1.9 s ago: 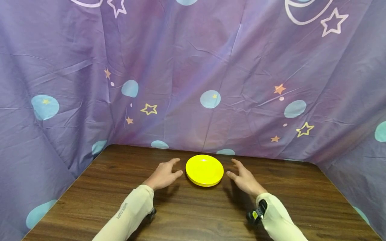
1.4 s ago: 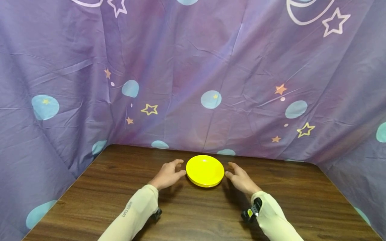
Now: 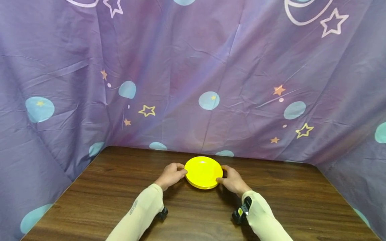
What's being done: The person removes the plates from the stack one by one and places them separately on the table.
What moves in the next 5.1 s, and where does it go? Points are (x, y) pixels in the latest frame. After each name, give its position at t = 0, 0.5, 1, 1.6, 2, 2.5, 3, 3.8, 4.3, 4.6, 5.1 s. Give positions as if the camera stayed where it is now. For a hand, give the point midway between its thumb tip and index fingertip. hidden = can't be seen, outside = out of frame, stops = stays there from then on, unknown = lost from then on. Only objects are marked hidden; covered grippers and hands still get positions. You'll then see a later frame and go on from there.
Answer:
yellow plate: (203, 171) (202, 171) (199, 172) (197, 171) (192, 171) (186, 168) (176, 166) (153, 167) (143, 169) (139, 167) (131, 166)
left hand: (192, 168) (191, 168) (189, 167) (189, 167) (185, 168) (179, 167) (169, 166) (147, 167) (138, 169) (134, 168) (127, 168)

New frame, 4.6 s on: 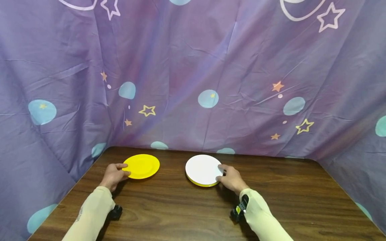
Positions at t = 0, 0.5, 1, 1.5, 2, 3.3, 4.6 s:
yellow plate: (141, 166) (133, 165) (127, 162) (124, 163) stops
left hand: (136, 168) (129, 167) (122, 166) (119, 167) (116, 167) (166, 158) (191, 167)

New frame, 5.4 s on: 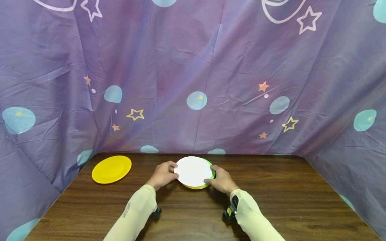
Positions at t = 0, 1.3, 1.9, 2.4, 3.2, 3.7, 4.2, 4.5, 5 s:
white plate: (193, 171) (191, 172) (189, 172) (186, 172) (180, 173) (168, 170) (158, 169) (152, 171) (149, 171)
left hand: (183, 170) (184, 171) (182, 171) (178, 171) (173, 171) (161, 170) (152, 171) (146, 173) (144, 174)

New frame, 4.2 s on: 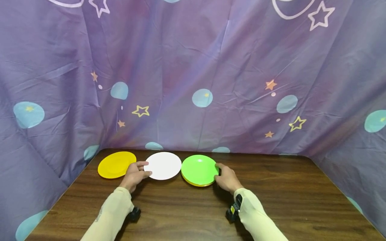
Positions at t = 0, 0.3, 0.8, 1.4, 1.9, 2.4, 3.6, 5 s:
white plate: (163, 165) (157, 168) (154, 168) stops
left hand: (156, 167) (151, 169) (148, 170) (147, 171) (146, 171) (147, 170) (181, 170) (190, 170)

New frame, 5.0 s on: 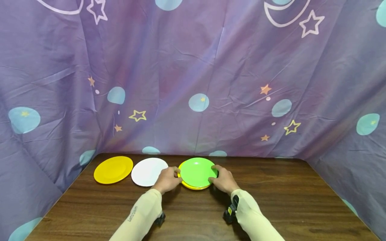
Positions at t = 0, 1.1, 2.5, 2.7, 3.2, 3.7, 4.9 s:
green plate: (198, 172) (204, 172) (212, 172) (213, 172) (219, 170) (231, 169) (258, 171)
right hand: (216, 172) (220, 172) (228, 170) (230, 170) (235, 169) (247, 170) (275, 172)

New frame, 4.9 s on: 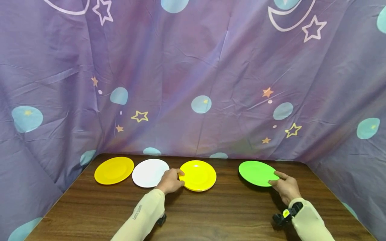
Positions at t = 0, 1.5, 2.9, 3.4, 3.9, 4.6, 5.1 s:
green plate: (259, 173) (273, 176) stops
right hand: (276, 175) (293, 177) (294, 165) (278, 159) (255, 159) (229, 170) (224, 172)

